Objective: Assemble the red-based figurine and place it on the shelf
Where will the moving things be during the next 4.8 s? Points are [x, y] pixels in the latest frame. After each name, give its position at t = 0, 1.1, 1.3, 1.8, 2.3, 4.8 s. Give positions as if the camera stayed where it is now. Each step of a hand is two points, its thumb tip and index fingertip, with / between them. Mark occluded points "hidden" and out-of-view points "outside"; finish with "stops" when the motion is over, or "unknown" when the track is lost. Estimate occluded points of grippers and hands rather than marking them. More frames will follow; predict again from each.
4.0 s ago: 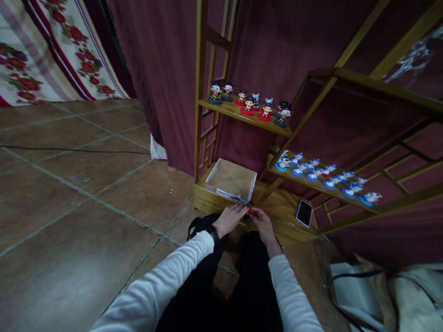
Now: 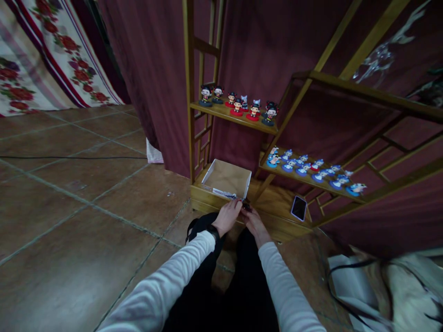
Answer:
red-based figurine with black hair: [245, 206] [240, 202] [240, 203] [239, 204] [240, 205] [228, 183]
left hand: [238, 211]/[243, 207] [243, 208]/[243, 203] [242, 209]/[241, 203] [244, 212]/[242, 205] [244, 211]/[244, 208] [234, 189]/[229, 183]
right hand: [241, 210]/[244, 206] [245, 207]/[245, 202] [246, 207]/[244, 203] [244, 208]/[243, 205] [245, 210]/[243, 205] [233, 210]/[232, 205]

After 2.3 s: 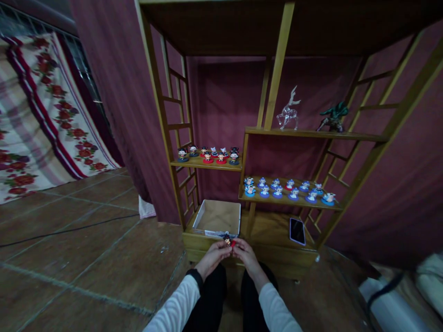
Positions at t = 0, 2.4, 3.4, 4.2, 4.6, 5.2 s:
red-based figurine with black hair: [229, 243] [211, 223] [217, 239] [216, 234] [214, 235] [222, 240]
left hand: [233, 248]/[234, 245] [217, 228]/[213, 222] [219, 244]/[217, 235] [215, 238]/[215, 228] [210, 235]/[213, 230] [223, 241]/[225, 236]
right hand: [234, 247]/[234, 242] [222, 251]/[221, 245] [216, 243]/[216, 240] [219, 238]/[221, 228] [219, 236]/[219, 228] [225, 241]/[226, 236]

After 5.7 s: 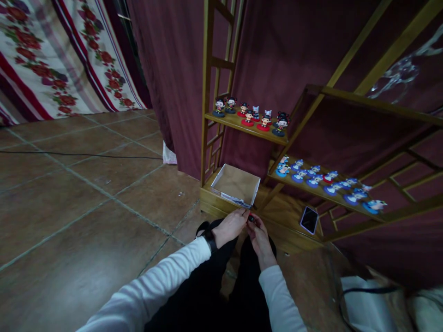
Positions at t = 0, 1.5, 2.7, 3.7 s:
red-based figurine with black hair: [250, 219] [220, 160] [232, 110] [234, 110]
left hand: [246, 222]/[253, 214] [225, 167]/[221, 159] [235, 117]/[228, 108] [233, 116]/[229, 105]
right hand: [250, 223]/[252, 216] [249, 221]/[246, 217] [237, 229]/[234, 225] [234, 231]/[234, 227]

